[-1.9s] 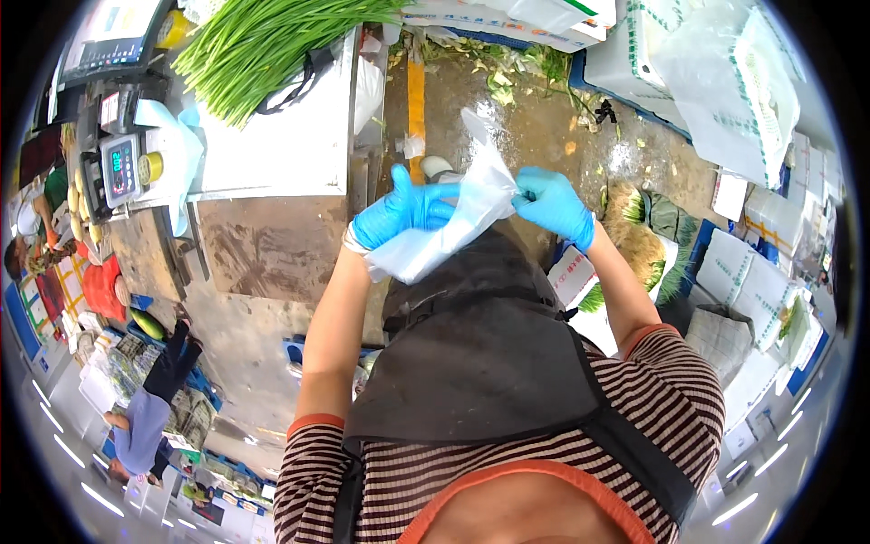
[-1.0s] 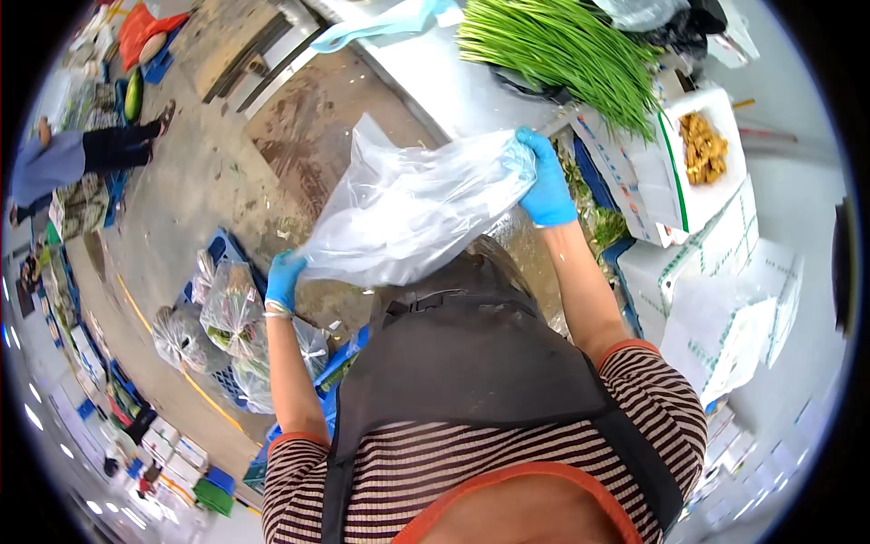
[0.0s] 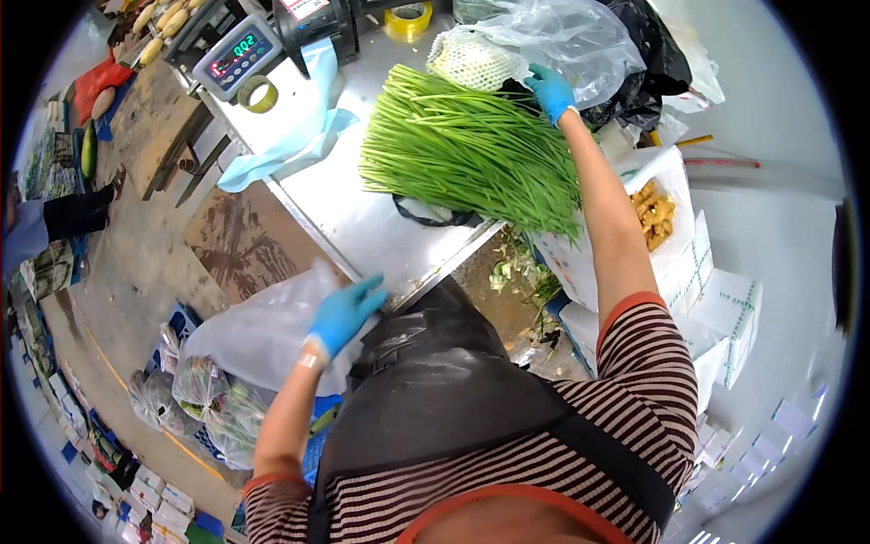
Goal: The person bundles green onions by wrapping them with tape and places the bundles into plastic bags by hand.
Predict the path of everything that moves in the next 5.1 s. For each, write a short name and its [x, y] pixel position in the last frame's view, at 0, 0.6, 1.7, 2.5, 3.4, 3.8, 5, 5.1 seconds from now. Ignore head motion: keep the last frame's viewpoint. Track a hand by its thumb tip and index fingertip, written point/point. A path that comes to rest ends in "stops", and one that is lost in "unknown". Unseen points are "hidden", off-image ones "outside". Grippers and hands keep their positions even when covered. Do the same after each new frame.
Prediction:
clear plastic bag: [269, 330] [321, 255] [331, 241] [275, 346] [183, 365] [194, 356] [228, 355] [235, 361]
bunch of green onions: [469, 152] [469, 152] [464, 173] [445, 264] [325, 386] [332, 344] [342, 355] [338, 350]
black plastic tie strip: [435, 218] [510, 30] [428, 155] [319, 285] [252, 307] [226, 316] [276, 331] hidden
left hand: [382, 295]/[376, 284] [403, 220]/[417, 219] [438, 165]/[437, 180] [197, 372]/[173, 331] [206, 460]/[196, 462] [224, 438]/[219, 428] [214, 407]/[207, 394] [249, 436]/[243, 427]
right hand: [525, 78]/[527, 69] [532, 16]/[526, 18] [425, 153]/[395, 123] [407, 225]/[389, 239] [283, 390]/[284, 400] [287, 351]/[287, 362] [280, 346]/[281, 358] [286, 331]/[285, 343]

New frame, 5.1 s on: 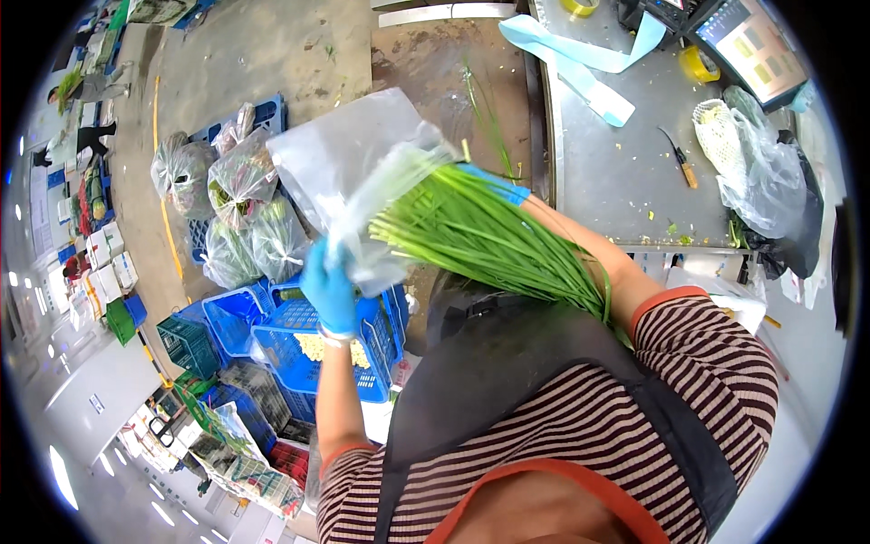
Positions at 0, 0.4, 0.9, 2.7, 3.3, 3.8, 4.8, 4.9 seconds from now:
clear plastic bag: [356, 170] [388, 172] [433, 136] [407, 116] [397, 124] [416, 118] [412, 125] [409, 127]
bunch of green onions: [487, 238] [481, 207] [462, 179] [430, 181] [395, 166] [411, 162] [391, 170] [391, 172]
black plastic tie strip: hidden hidden hidden hidden [403, 139] [424, 140] [393, 107] [390, 109]
left hand: [337, 252]/[334, 237] [434, 268]/[435, 262] [423, 249]/[421, 247] [402, 237]/[406, 229] [378, 228]/[380, 220] [386, 236]/[388, 230] [384, 243]/[379, 227] [385, 241]/[377, 227]
right hand: [468, 183]/[449, 192] [494, 137]/[477, 141] [456, 86]/[448, 87] [406, 139]/[406, 142] [420, 110]/[419, 116] [441, 160]/[438, 163] [425, 125]/[444, 101] [433, 105]/[449, 87]

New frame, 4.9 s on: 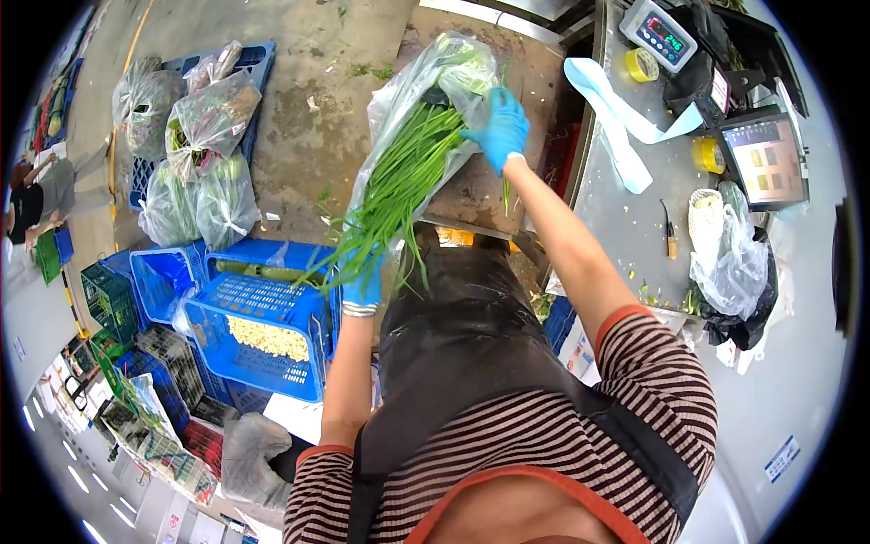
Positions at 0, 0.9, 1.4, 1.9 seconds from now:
clear plastic bag: [428, 120] [448, 169] [442, 163] [448, 129]
bunch of green onions: [411, 166] [430, 173] [440, 177] [425, 144]
black plastic tie strip: [435, 98] [504, 155] [502, 123] hidden
left hand: [383, 240]/[377, 221] [286, 159]/[297, 163] [263, 167]/[268, 166] [310, 179]/[320, 178]
right hand: [477, 111]/[499, 99] [584, 89]/[575, 98] [617, 62]/[611, 77] [566, 130]/[556, 137]

